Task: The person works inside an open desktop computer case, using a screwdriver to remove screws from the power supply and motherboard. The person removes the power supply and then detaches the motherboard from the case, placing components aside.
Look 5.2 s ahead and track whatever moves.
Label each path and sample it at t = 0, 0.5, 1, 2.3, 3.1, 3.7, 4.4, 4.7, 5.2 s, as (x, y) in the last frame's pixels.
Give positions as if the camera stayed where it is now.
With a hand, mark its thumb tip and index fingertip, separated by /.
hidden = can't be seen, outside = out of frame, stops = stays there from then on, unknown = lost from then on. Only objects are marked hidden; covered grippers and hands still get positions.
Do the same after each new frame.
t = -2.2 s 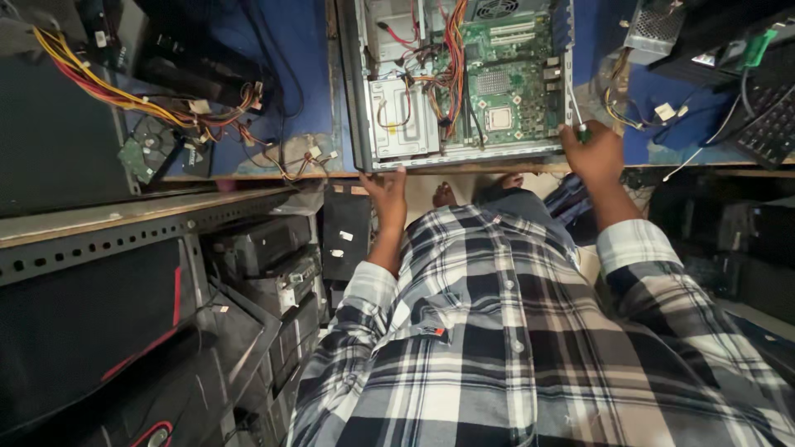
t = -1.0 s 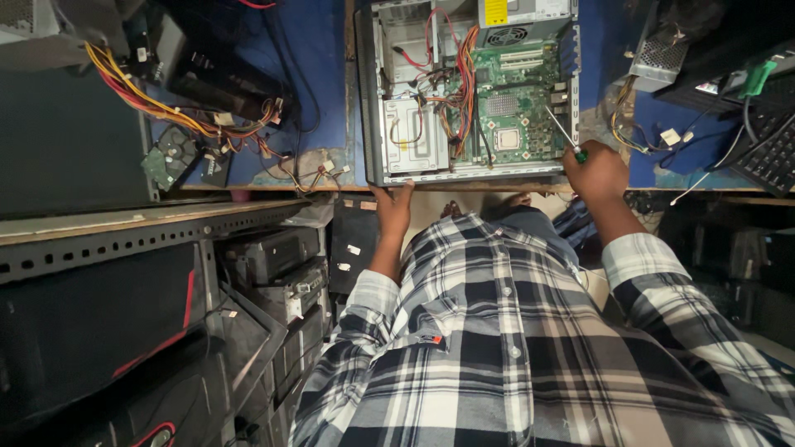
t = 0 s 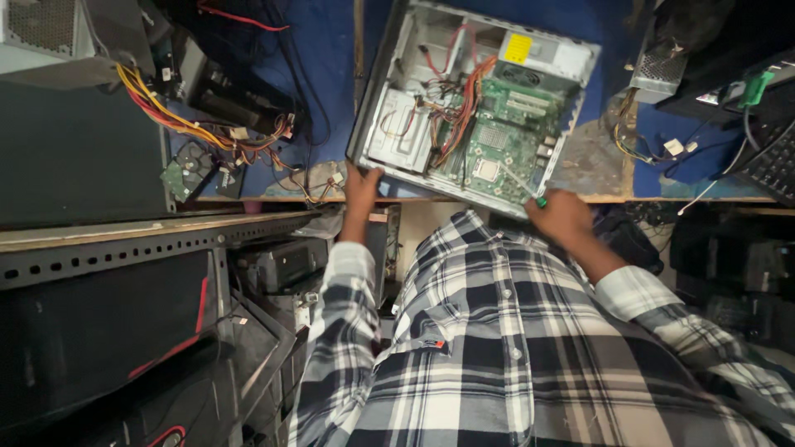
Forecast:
open desktop computer case: (472, 106) (474, 110) (467, 113) (437, 116) (436, 113) stops
green-handled screwdriver: (533, 194) (545, 154) (508, 178) (577, 203) (574, 202) (573, 201) (580, 202) (574, 202) (572, 203)
left hand: (384, 160)/(358, 143) (462, 178)/(411, 155) (426, 173)/(401, 142) (449, 196)/(432, 175) (449, 198)/(438, 180) (447, 199)/(437, 184) (447, 198)/(438, 184) (459, 197)/(451, 183) (512, 206)/(503, 185)
right hand: (528, 204)/(547, 209) (531, 162)/(551, 171) (490, 184)/(493, 200) (571, 208)/(565, 198) (570, 211)/(563, 202) (572, 210)/(563, 201) (577, 212)/(579, 198) (573, 210)/(569, 194) (576, 200)/(568, 210)

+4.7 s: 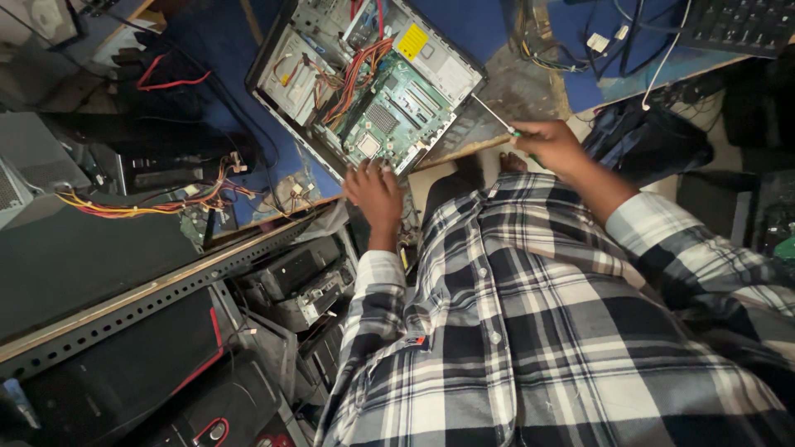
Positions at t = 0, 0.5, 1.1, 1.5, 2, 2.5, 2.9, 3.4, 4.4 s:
left hand: (388, 166)/(379, 155) (444, 156)/(426, 140) (447, 118)/(422, 99) (460, 101)/(452, 9) (452, 104)/(448, 26) stops
right hand: (509, 137)/(504, 121) (512, 124)/(511, 137) (509, 122)/(501, 145) (510, 126)/(509, 151) (507, 140)/(519, 147) (514, 140)/(507, 127) (511, 132)/(502, 154) (511, 132)/(506, 143) (512, 136)/(507, 148)

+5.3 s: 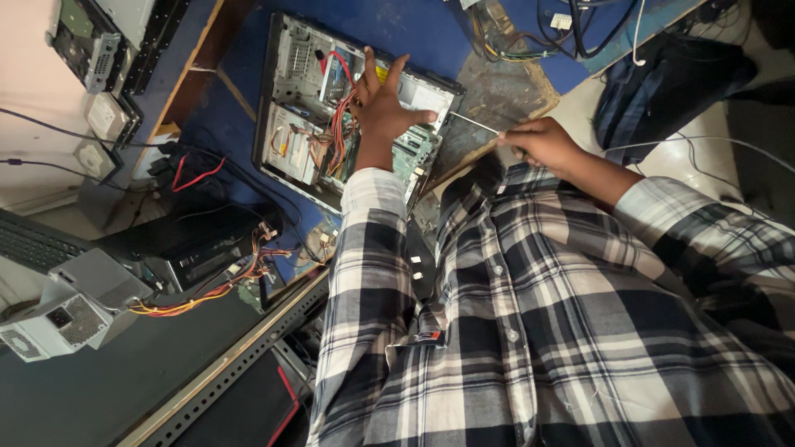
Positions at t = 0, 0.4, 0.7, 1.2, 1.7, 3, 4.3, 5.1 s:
green-handled screwdriver: (499, 133) (500, 133) (501, 129) (494, 140) (499, 135) (499, 143) (500, 130) (525, 105)
left hand: (438, 123)/(407, 52) (433, 124)/(406, 52) (433, 125)/(406, 53) (435, 123)/(407, 52) (436, 124)/(407, 51) (444, 119)/(413, 44) (444, 116)/(416, 43) (452, 113)/(422, 38)
right hand: (500, 135)/(500, 143) (492, 145)/(515, 147) (499, 140)/(512, 140) (484, 151)/(498, 137) (484, 149)/(501, 137) (490, 151)/(483, 143) (491, 134)/(491, 118) (494, 109)/(494, 106)

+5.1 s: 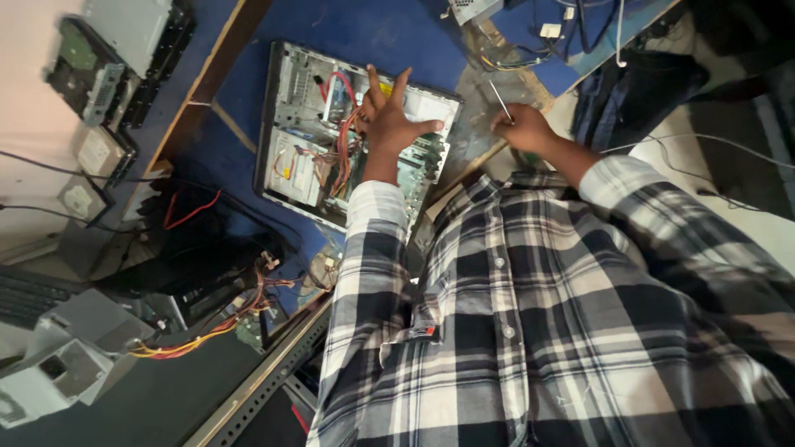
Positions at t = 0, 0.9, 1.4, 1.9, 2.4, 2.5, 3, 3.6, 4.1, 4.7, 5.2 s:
green-handled screwdriver: (511, 118) (538, 111) (550, 122) (561, 133) (573, 143) (559, 135) (518, 128) (517, 130) (516, 129) stops
left hand: (443, 130)/(410, 65) (479, 112)/(442, 41) (484, 108)/(447, 36) (480, 109)/(441, 36) (469, 92)/(434, 39) (474, 95)/(429, 46) (474, 108)/(416, 56) (474, 109)/(415, 56) (474, 107)/(416, 56) (475, 106)/(415, 54) (473, 107)/(420, 60)
right hand: (483, 124)/(482, 122) (518, 115)/(525, 106) unknown

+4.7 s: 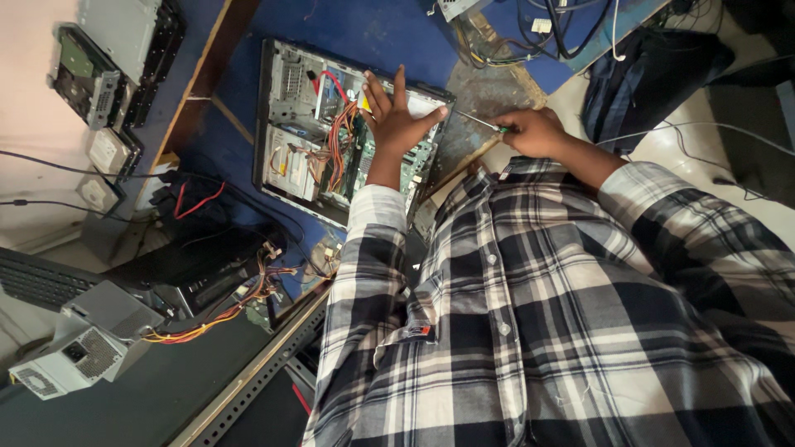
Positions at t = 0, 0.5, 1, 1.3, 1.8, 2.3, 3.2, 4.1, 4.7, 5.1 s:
green-handled screwdriver: (499, 129) (499, 124) (509, 128) (511, 132) (520, 128) (513, 127) (516, 123) (529, 114) (537, 104) (523, 94)
left hand: (456, 107)/(399, 54) (455, 108)/(405, 60) (454, 121)/(413, 75) (457, 123)/(415, 81) (464, 124)/(423, 82) (467, 115)/(424, 73) (467, 111)/(423, 68) (477, 105)/(432, 58) (494, 93)/(447, 42) (491, 97)/(441, 47)
right hand: (496, 139)/(485, 119) (489, 136)/(492, 118) (495, 126)/(498, 140) (507, 125)/(498, 143) (515, 132)/(517, 126) (505, 135)/(523, 136) (507, 125)/(517, 121) (530, 119)/(526, 100) (536, 110)/(532, 86) (491, 96)/(490, 96)

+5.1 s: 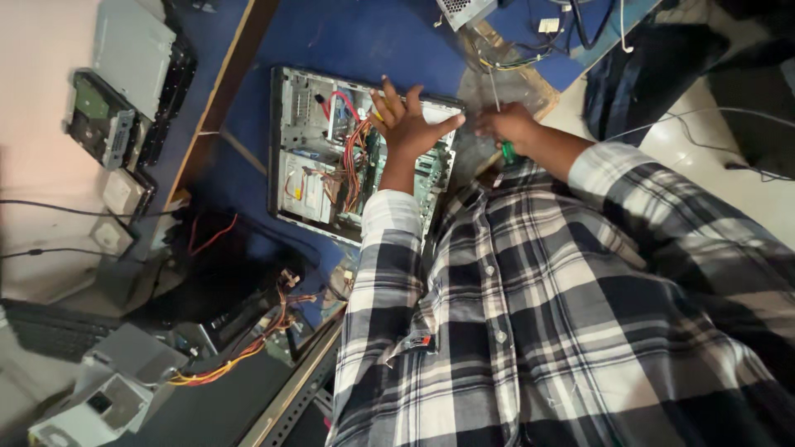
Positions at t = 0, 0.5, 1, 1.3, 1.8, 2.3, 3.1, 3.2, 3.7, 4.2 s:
green-handled screwdriver: (499, 112) (483, 114) (478, 114) (479, 115) (478, 113) (479, 111) (481, 110) (481, 109) (479, 104) (477, 100)
left hand: (469, 118)/(418, 76) (462, 125)/(410, 85) (463, 127)/(410, 84) (463, 127)/(410, 83) (464, 127)/(409, 83) (445, 151)/(403, 134) (416, 194)/(400, 192) (416, 194)/(401, 192) stops
right hand: (470, 116)/(469, 116) (454, 124)/(454, 123) (451, 117)/(457, 111) (454, 120)/(457, 118) (453, 119)/(459, 117) (455, 118)/(461, 119) (459, 116)/(461, 110) (459, 119)/(461, 114) (461, 117)/(463, 111) (463, 120)/(467, 106)

